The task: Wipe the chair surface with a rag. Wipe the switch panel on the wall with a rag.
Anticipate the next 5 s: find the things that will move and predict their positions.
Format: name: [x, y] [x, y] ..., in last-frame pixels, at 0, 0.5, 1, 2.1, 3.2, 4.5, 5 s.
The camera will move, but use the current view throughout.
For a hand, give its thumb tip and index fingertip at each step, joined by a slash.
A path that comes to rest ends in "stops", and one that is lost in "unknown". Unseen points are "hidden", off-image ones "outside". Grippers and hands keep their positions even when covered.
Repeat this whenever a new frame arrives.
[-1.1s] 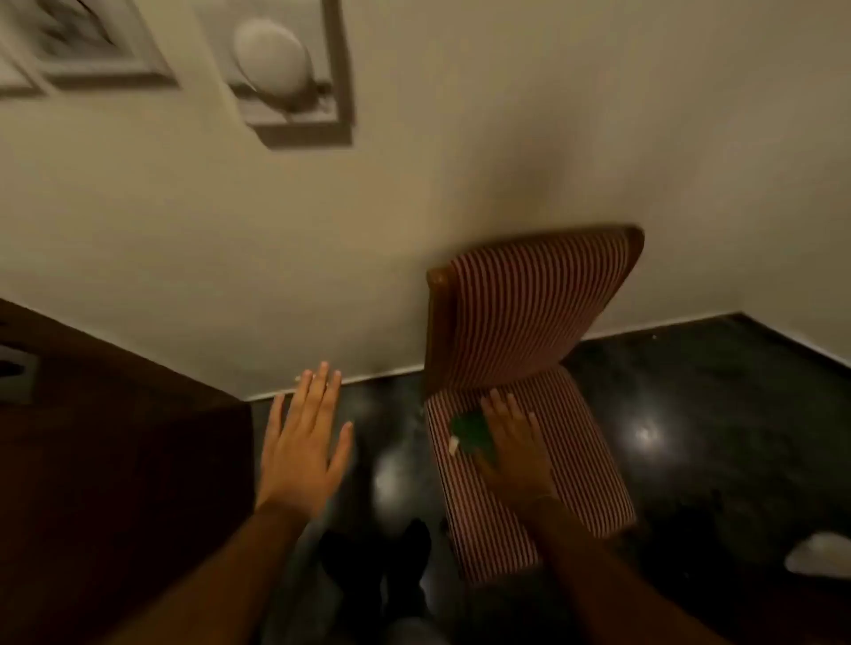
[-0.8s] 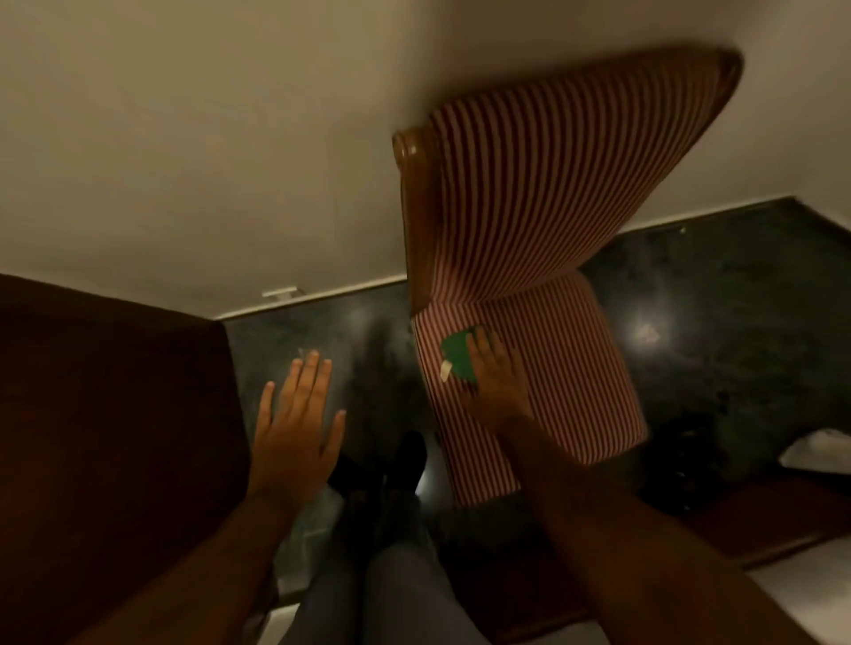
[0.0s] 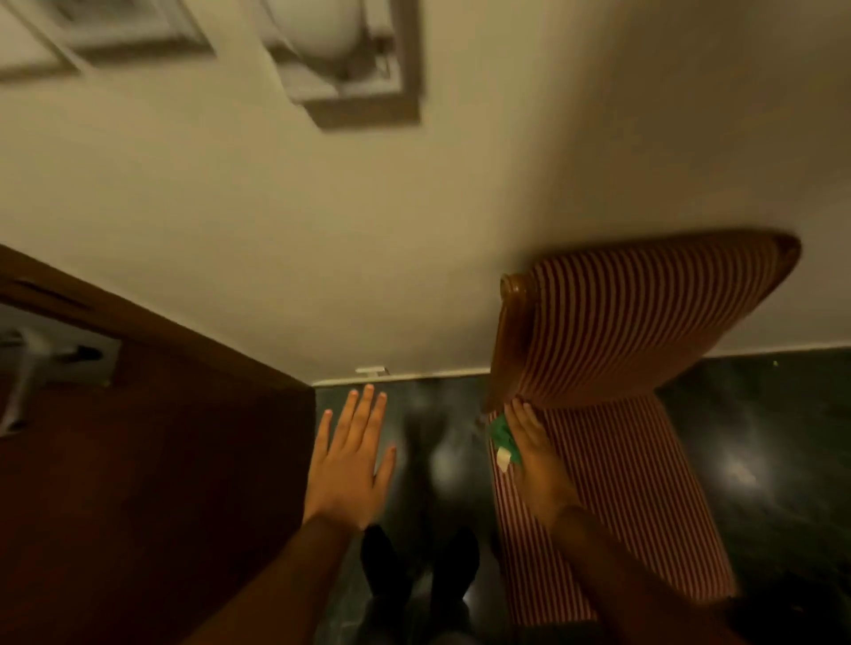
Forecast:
green rag with white tag: [507, 439] [245, 202] [113, 88] [150, 79] [124, 65] [133, 102] [83, 93]
left hand: [388, 443]/[373, 393] outside unknown
right hand: [515, 455]/[510, 402] [263, 254]/[126, 70] [149, 101]/outside [182, 105]/outside [156, 76]/outside [127, 137]/outside [95, 127]/outside

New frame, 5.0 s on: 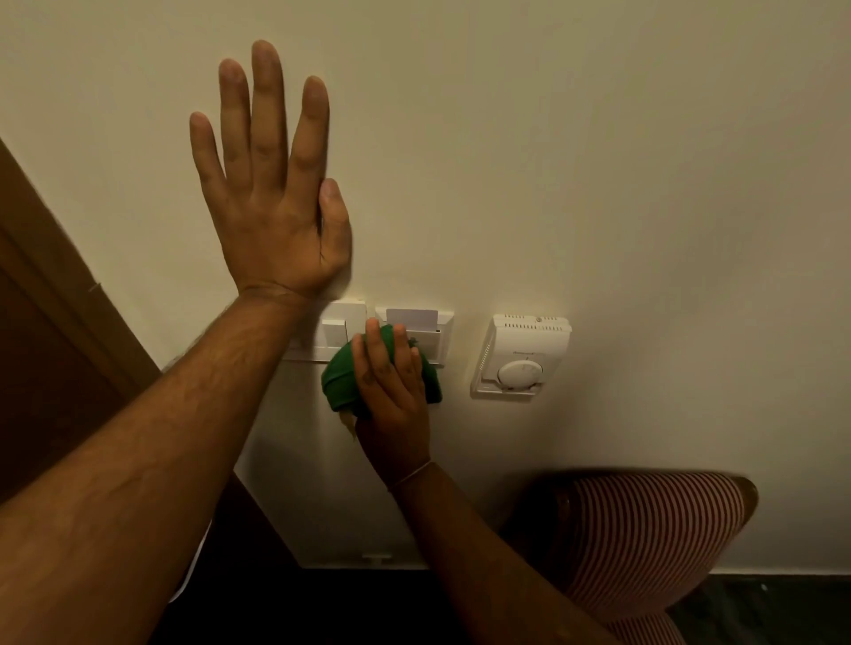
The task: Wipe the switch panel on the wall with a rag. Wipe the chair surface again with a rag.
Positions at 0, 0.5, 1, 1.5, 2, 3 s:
green rag with white tag: [371, 372] [414, 366] [391, 382] [378, 357] [583, 98] outside
left hand: [320, 170]/[287, 86] [319, 166]/[283, 80] [321, 173]/[287, 86] [319, 171]/[285, 68] [341, 128]/outside outside/[508, 631]
right hand: [354, 381]/[368, 330] [424, 370]/[428, 324] [368, 381]/[393, 337] [373, 366]/[374, 303] [586, 152]/outside outside

